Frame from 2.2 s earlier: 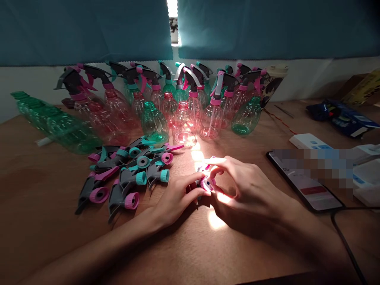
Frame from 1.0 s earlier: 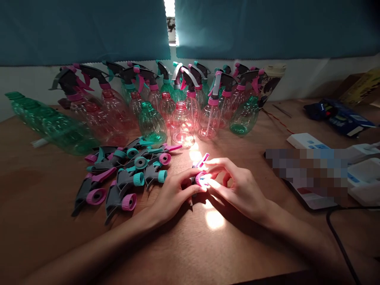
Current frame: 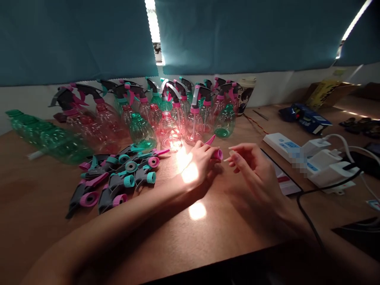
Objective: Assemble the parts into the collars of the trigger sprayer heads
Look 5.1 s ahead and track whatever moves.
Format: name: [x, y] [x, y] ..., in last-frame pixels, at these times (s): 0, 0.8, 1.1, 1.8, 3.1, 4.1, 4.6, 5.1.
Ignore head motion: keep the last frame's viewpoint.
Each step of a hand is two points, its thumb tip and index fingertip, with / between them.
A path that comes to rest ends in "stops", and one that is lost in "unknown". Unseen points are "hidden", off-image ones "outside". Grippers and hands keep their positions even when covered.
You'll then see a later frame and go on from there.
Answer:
grey sprayer head with pink collar: [213, 152] [222, 152] stops
grey sprayer head with teal collar: [145, 176] [145, 176] [145, 176] [142, 184] [169, 184] [170, 180] [171, 182] [172, 184]
left hand: [220, 162]/[221, 156] [212, 160]/[213, 153] [155, 171]/[161, 169] [100, 213]/[113, 202] [175, 191]/[182, 181] [174, 191]/[180, 178] [173, 192]/[181, 178] [179, 195]/[186, 182]
right hand: [231, 159]/[230, 153] [225, 195]/[225, 198] [200, 198]/[197, 198] [148, 192]/[148, 181] [176, 190]/[176, 187] [176, 195]/[176, 182] [178, 197]/[178, 186] [183, 186]/[182, 189]

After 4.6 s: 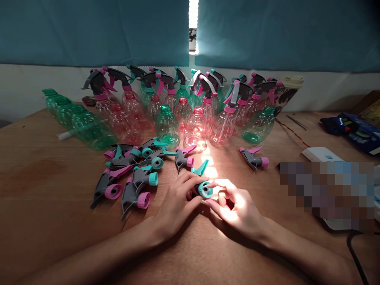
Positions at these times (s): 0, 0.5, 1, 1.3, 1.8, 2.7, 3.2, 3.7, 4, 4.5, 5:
small white washer: hidden hidden hidden [215, 185] [213, 187] [209, 192] [210, 193] [211, 194] [211, 194] [211, 194] hidden
left hand: [200, 197]/[211, 183] [209, 201]/[217, 188] [209, 201]/[217, 191] [203, 195]/[211, 183] [203, 193]/[208, 180] [208, 200]/[215, 186] [210, 203]/[216, 187] [207, 201]/[218, 186] [209, 201]/[219, 190] [212, 203]/[221, 185] [214, 204]/[222, 195]
right hand: [207, 203]/[207, 190] [215, 193]/[211, 195] [215, 189]/[213, 197] [223, 182]/[220, 189] [213, 188]/[223, 192] [212, 192]/[208, 192] [222, 193]/[218, 175] [219, 201]/[212, 176] [217, 199]/[211, 175] [218, 200]/[213, 174] [215, 201]/[210, 181]

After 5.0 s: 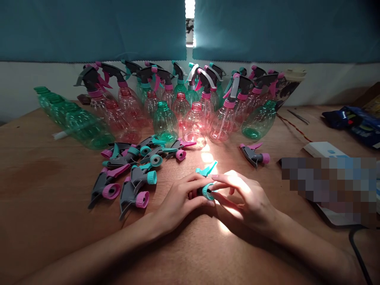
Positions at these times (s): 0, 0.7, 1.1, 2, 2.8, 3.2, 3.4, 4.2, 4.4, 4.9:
grey sprayer head with teal collar: [205, 187] [205, 186] [207, 189] [281, 194] [268, 167] [257, 174] [258, 173] [264, 170] stops
grey sprayer head with pink collar: [178, 150] [178, 150] [178, 150] [178, 150] [181, 152] [220, 189] [214, 192] [207, 190] [201, 188] [199, 190]
small white washer: hidden hidden hidden hidden hidden hidden [215, 194] [206, 192] stops
left hand: [214, 202]/[222, 193] [210, 200]/[220, 184] [209, 203]/[203, 179] [205, 187]/[205, 183] [183, 160]/[189, 156] [223, 198]/[224, 191] [217, 202]/[217, 189] [204, 199]/[213, 186] [202, 200]/[203, 188] [202, 200]/[204, 189]
right hand: [215, 199]/[210, 179] [214, 196]/[210, 182] [205, 206]/[211, 182] [269, 206]/[272, 193] [257, 181]/[251, 168] [257, 177]/[248, 166] [248, 171]/[237, 162] [212, 203]/[216, 197] [212, 209]/[216, 204] [207, 220]/[204, 190]

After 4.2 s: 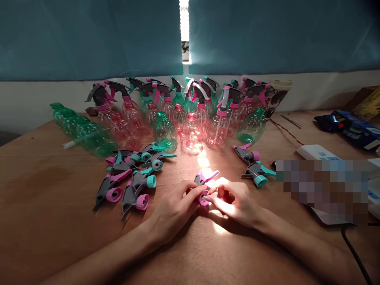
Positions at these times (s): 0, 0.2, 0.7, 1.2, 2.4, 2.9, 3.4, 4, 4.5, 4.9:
grey sprayer head with pink collar: [202, 192] [197, 190] [196, 192] [194, 192] [201, 199] [187, 178] [184, 176] [186, 178] [192, 185] [197, 191]
small white washer: [202, 194] [200, 194] [200, 195] [199, 194] [205, 204] [209, 203] [208, 192] [209, 201] [208, 196] [209, 190]
left hand: [201, 201]/[208, 188] [198, 201]/[199, 190] [199, 202]/[200, 191] [198, 202]/[199, 192] [206, 212]/[210, 204] [193, 190]/[194, 181] [189, 184]/[187, 175] [189, 187]/[190, 178] [194, 194]/[196, 184] [202, 204]/[205, 190]
right hand: [208, 204]/[212, 199] [207, 209]/[211, 205] [202, 219]/[200, 192] [202, 220]/[197, 192] [211, 203]/[205, 207] [214, 196]/[212, 205] [209, 196]/[211, 193] [207, 209]/[211, 198] [209, 193]/[213, 202] [212, 191]/[214, 199]

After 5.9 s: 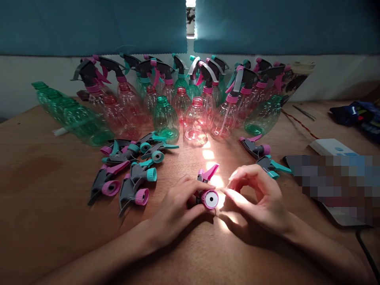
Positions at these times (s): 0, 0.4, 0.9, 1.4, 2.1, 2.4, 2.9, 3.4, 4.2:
grey sprayer head with pink collar: [207, 194] [207, 194] [205, 195] [205, 194] [205, 191] [206, 190] [230, 201] [310, 214] [283, 194]
left hand: [211, 208]/[216, 193] [212, 208]/[217, 194] [214, 209]/[217, 194] [212, 207]/[217, 195] [211, 204]/[217, 192] [210, 201]/[217, 187] [236, 220]/[244, 205] [320, 232]/[314, 219] [268, 172]/[266, 162]
right hand: [225, 198]/[232, 186] [224, 209]/[222, 195] [221, 208]/[216, 194] [217, 205]/[216, 179] [216, 207]/[209, 186] [215, 196]/[211, 177] [311, 178]/[326, 156] outside [274, 206]/[285, 186]

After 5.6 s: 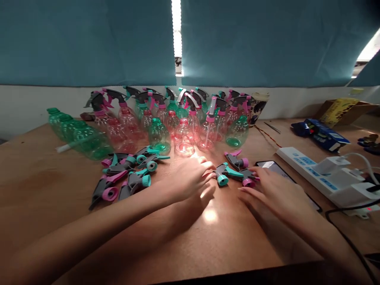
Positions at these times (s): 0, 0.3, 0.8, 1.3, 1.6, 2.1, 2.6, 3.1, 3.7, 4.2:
grey sprayer head with teal collar: [150, 165] [150, 165] [150, 165] [150, 165] [156, 166] [191, 196] [191, 195] [175, 176] [183, 181] [184, 183]
left hand: [215, 176]/[215, 175] [148, 178]/[153, 175] [133, 216]/[138, 204] [154, 175]/[151, 166] [159, 172]/[161, 166] [202, 208]/[196, 198] [202, 210]/[201, 195] [183, 183]/[184, 172] [186, 190]/[189, 180] [187, 192]/[192, 181]
right hand: [242, 185]/[246, 173] [214, 182]/[213, 175] [186, 196]/[184, 195] [188, 196]/[189, 196] [190, 192]/[191, 194] [206, 165]/[209, 167] [203, 171]/[205, 172] [197, 182]/[198, 181] [191, 193]/[186, 182] [190, 194]/[188, 185]

